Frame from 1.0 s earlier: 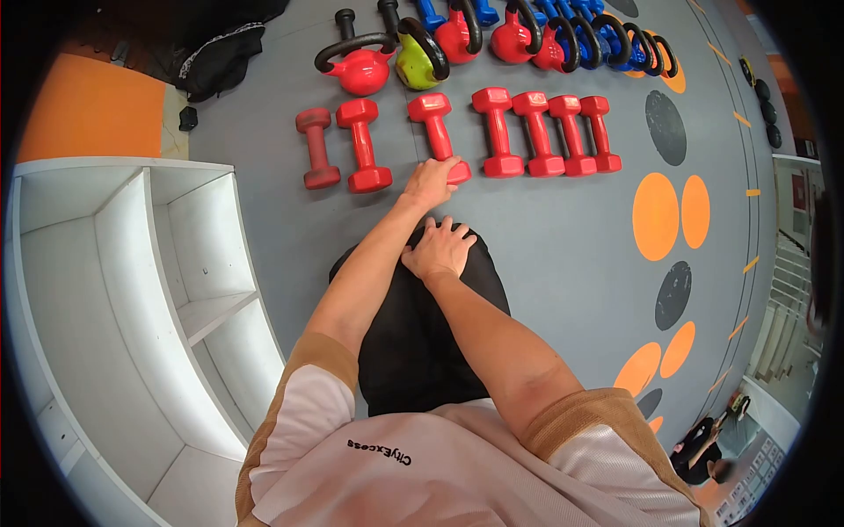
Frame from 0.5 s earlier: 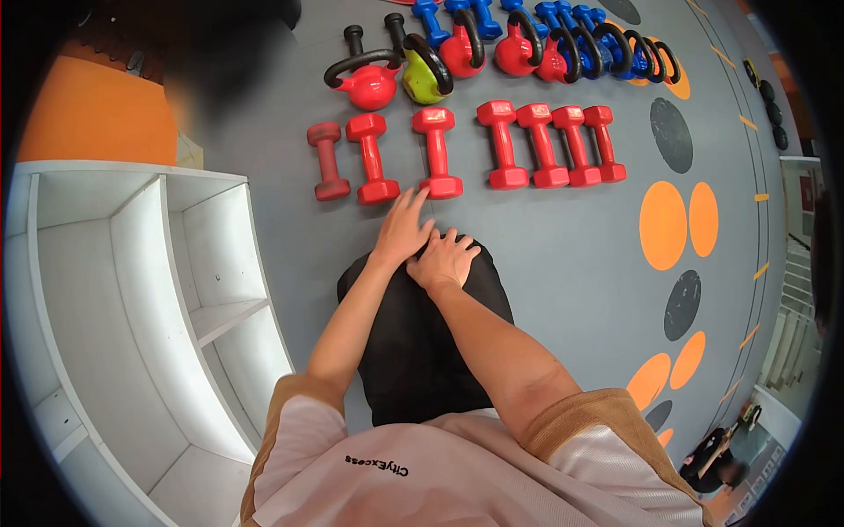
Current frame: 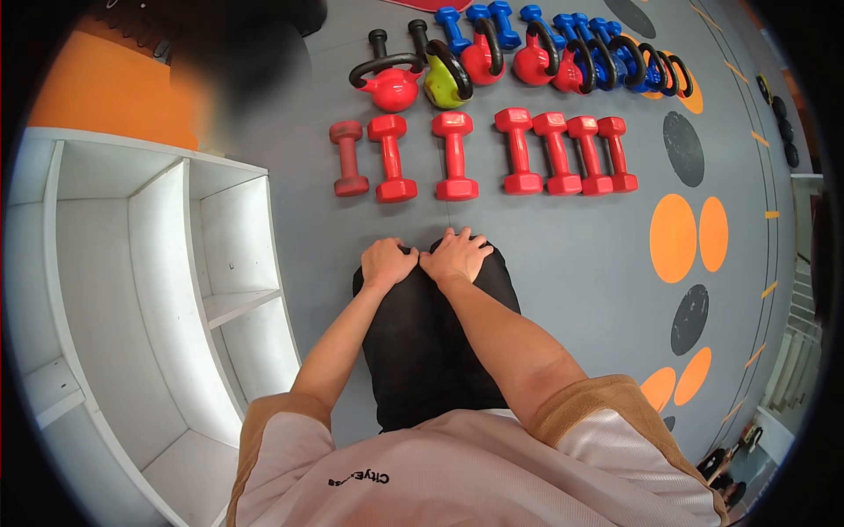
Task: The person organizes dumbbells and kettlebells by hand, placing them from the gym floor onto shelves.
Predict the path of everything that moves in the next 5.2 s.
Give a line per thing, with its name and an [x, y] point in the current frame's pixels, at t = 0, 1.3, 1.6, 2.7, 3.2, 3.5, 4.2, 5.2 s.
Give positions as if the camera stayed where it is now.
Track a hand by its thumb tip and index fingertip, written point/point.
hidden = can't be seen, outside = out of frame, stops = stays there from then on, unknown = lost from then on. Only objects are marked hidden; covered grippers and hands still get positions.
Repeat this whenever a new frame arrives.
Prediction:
left hand: [414, 251]/[400, 248] [414, 251]/[402, 249] [415, 251]/[403, 248] [418, 248]/[402, 249] [423, 251]/[405, 250] [428, 251]/[410, 252] [433, 247]/[414, 247] [361, 250]/[327, 234]
right hand: [427, 253]/[455, 239] [427, 252]/[456, 237] [428, 252]/[456, 236] [430, 236]/[455, 236] [468, 215]/[472, 223] [545, 264]/[549, 233] [547, 260]/[549, 229] [531, 231]/[531, 228]

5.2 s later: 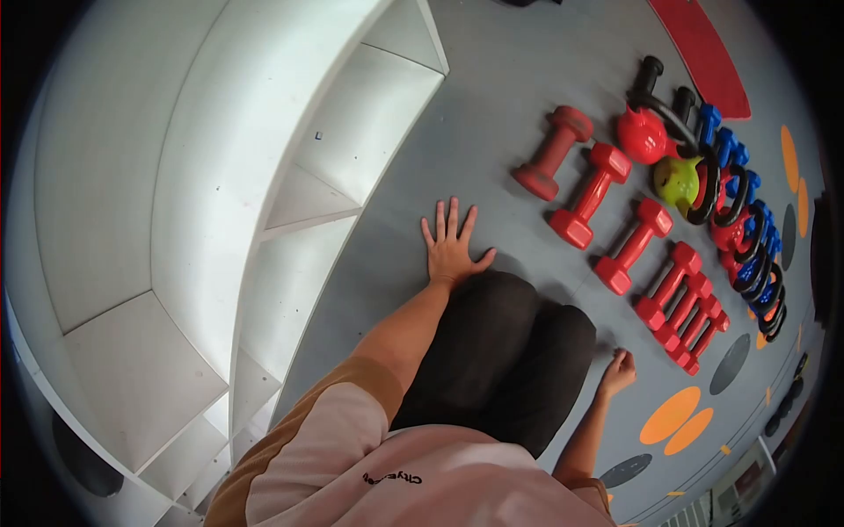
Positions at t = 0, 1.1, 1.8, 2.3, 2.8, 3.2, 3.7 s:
dark red dumbbell: [553, 153] [555, 155] [393, 91] [399, 60] [370, 58] stops
left hand: [491, 249]/[472, 204] [461, 253]/[457, 216] stops
right hand: [620, 348]/[620, 344] [569, 131]/[550, 143] [342, 63]/[355, 73] [328, 55]/[332, 52] [454, 102]/[458, 100] [606, 189]/[591, 190] [610, 180]/[585, 186]

